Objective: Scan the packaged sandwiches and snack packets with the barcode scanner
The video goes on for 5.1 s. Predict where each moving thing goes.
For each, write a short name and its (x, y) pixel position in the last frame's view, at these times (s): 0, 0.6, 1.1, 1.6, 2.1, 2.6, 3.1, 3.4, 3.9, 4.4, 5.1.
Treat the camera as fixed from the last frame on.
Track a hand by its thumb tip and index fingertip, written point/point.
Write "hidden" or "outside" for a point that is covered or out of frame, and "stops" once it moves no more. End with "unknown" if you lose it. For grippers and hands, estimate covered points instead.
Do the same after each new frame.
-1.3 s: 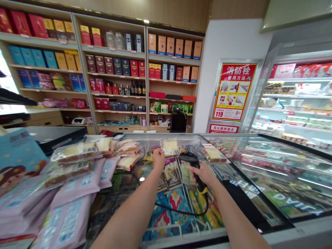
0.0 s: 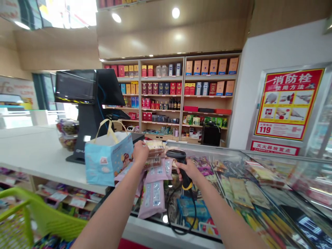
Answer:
black and yellow barcode scanner: (181, 163) (216, 164) (266, 168) (265, 170) (252, 176) (250, 178) (236, 172) (208, 163) (194, 166) (195, 167) (206, 178)
clear-wrapped brown-crust sandwich: (266, 176) (266, 176) (253, 168) (242, 161) (222, 159) (222, 157) (208, 153) (179, 146) (176, 153) stops
left hand: (145, 147)/(146, 145) (191, 148)/(190, 145) unknown
right hand: (174, 163)/(177, 165) (209, 163)/(211, 167) (258, 166)/(259, 170) (256, 166)/(258, 170) (244, 173)/(248, 177) (241, 175)/(248, 183) (228, 170)/(231, 174) (202, 161)/(205, 167) (187, 165)/(191, 171) (188, 166)/(191, 171) (200, 178)/(200, 177)

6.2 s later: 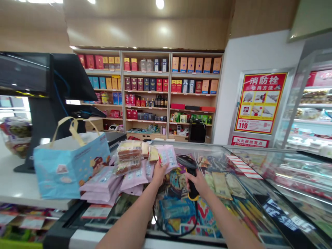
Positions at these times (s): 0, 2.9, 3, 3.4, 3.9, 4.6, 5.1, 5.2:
black and yellow barcode scanner: (190, 171) (254, 176) (256, 177) (231, 172) (194, 172) (191, 173) stops
lilac snack packet: (167, 158) (234, 162) (234, 163) (234, 167) stops
lilac snack packet: (135, 176) (135, 176) (135, 176) (135, 176) (138, 175) (157, 183) (170, 151) (170, 151)
left hand: (170, 162)/(166, 158) (232, 164)/(227, 159) unknown
right hand: (183, 173)/(186, 179) (246, 170)/(249, 177) (245, 172)/(249, 177) (223, 169)/(226, 173) (186, 169)/(191, 173) (183, 173)/(187, 177) (183, 175)/(187, 178) (183, 177)/(186, 178)

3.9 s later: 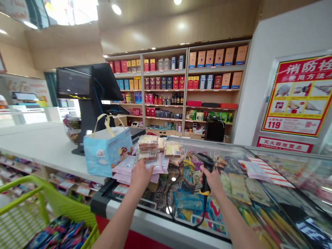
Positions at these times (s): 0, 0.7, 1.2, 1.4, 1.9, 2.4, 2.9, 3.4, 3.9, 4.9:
black and yellow barcode scanner: (207, 168) (203, 169) (203, 170) (202, 169) (200, 170) (202, 170) (242, 169) (264, 169) (264, 174) (202, 165)
clear-wrapped brown-crust sandwich: (148, 142) (148, 142) (148, 142) (148, 142) (148, 142) (148, 142) (148, 142) (148, 142) (148, 142) (166, 171)
lilac snack packet: (155, 165) (171, 173) (184, 147) (184, 147) (184, 147) (185, 147) (226, 152) (249, 156) (257, 163) (257, 163)
left hand: (153, 165)/(150, 163) (169, 175)/(167, 175) (183, 155)/(179, 148) (182, 156)/(179, 148) (181, 157)/(179, 149) (182, 157)/(181, 150) (221, 160)/(218, 153) (250, 164)/(248, 162) (239, 166)/(237, 163) (162, 175)/(158, 180)
right hand: (199, 165)/(204, 169) (196, 168)/(199, 172) (195, 170)/(200, 173) (195, 172)/(199, 174) (194, 172)/(197, 173) (195, 171)/(198, 173) (232, 167)/(236, 170) (254, 166)/(257, 169) (253, 170)/(257, 175) (195, 166)/(198, 168)

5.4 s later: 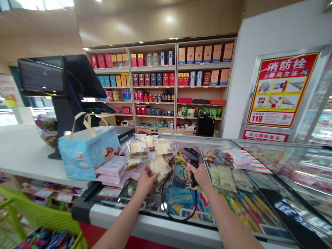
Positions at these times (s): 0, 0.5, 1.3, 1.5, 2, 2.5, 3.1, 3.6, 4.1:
black and yellow barcode scanner: (193, 161) (193, 161) (189, 167) (188, 167) (210, 161) (237, 156) (237, 160) (214, 156) (196, 156)
clear-wrapped brown-crust sandwich: (159, 167) (162, 159) (167, 148) (167, 148) (194, 150) (219, 152) (222, 155) stops
right hand: (186, 163)/(189, 165) (186, 164)/(190, 167) (183, 171)/(186, 173) (183, 171)/(185, 172) (203, 161)/(207, 165) (230, 153)/(232, 157) (228, 158)/(231, 162) (206, 156)/(210, 159) (189, 156)/(193, 160)

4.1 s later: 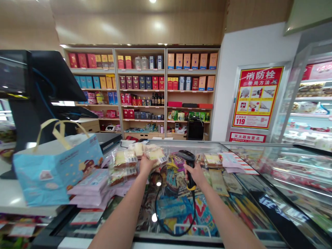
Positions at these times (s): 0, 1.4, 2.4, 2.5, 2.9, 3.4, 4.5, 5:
black and yellow barcode scanner: (189, 163) (182, 172) (229, 156) (233, 156) (237, 157) (232, 162) (198, 168) (197, 168)
clear-wrapped brown-crust sandwich: (156, 156) (159, 156) (208, 152) (213, 151) (215, 154) stops
white sandwich in red-edged wrapper: (162, 162) (162, 162) (162, 162) (162, 162) (162, 162) (162, 162) (166, 167) (167, 187)
left hand: (156, 161)/(151, 158) (156, 156)/(154, 153) (202, 149)/(202, 149) (206, 149)/(206, 149) (208, 153)/(205, 153) (198, 152)/(193, 151) (159, 174)/(158, 170) (162, 193)/(158, 185)
right hand: (182, 164)/(186, 168) (176, 175)/(181, 177) (222, 155)/(225, 160) (227, 154)/(229, 160) (229, 155)/(231, 159) (224, 159)/(227, 163) (190, 168)/(196, 171) (189, 168)/(193, 171)

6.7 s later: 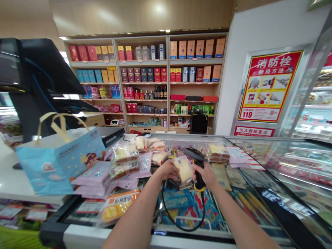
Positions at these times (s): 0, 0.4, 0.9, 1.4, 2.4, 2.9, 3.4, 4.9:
black and yellow barcode scanner: (197, 162) (197, 162) (196, 162) (193, 166) (216, 160) (252, 165) (240, 166) (185, 163)
white sandwich in red-edged wrapper: (183, 169) (174, 160) (172, 156) (172, 157) (204, 164) (228, 170) (253, 175) (253, 175)
left hand: (182, 171)/(178, 167) (168, 158)/(171, 155) (167, 152)/(163, 153) (166, 154)/(164, 156) (206, 158)/(203, 161) unknown
right hand: (191, 164)/(193, 166) (190, 164)/(194, 171) (190, 164)/(192, 172) (186, 168)/(190, 170) (209, 161)/(212, 164) (241, 163)/(242, 167) (230, 164)/(233, 167) (178, 165)/(182, 167)

